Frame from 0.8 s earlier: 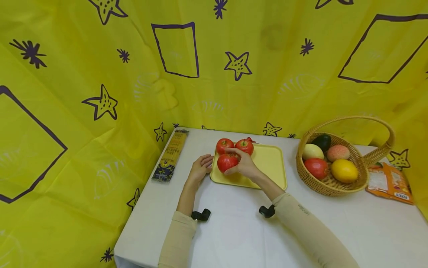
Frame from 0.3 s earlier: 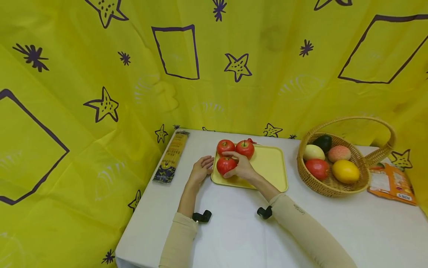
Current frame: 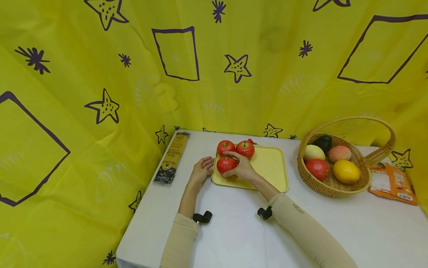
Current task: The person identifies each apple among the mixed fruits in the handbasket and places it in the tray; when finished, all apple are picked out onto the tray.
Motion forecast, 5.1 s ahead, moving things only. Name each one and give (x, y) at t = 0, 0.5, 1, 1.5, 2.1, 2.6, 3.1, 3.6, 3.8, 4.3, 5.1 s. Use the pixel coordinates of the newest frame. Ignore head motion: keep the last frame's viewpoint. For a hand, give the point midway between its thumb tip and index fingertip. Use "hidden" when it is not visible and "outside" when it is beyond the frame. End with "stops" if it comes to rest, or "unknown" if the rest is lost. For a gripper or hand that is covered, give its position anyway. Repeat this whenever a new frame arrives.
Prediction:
right hand: (226, 164) (229, 164) (233, 165) (234, 166) (250, 156) (277, 145) (302, 140) (323, 144) (326, 146) (329, 152) (331, 159)

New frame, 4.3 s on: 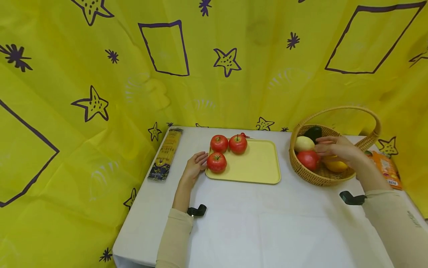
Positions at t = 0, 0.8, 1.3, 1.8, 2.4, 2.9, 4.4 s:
red apple: (308, 159) (308, 159) (309, 161) (308, 160) (308, 160) (309, 157) (277, 152)
right hand: (319, 144) (321, 150) (317, 152) (319, 151) (318, 151) (321, 145) (286, 142)

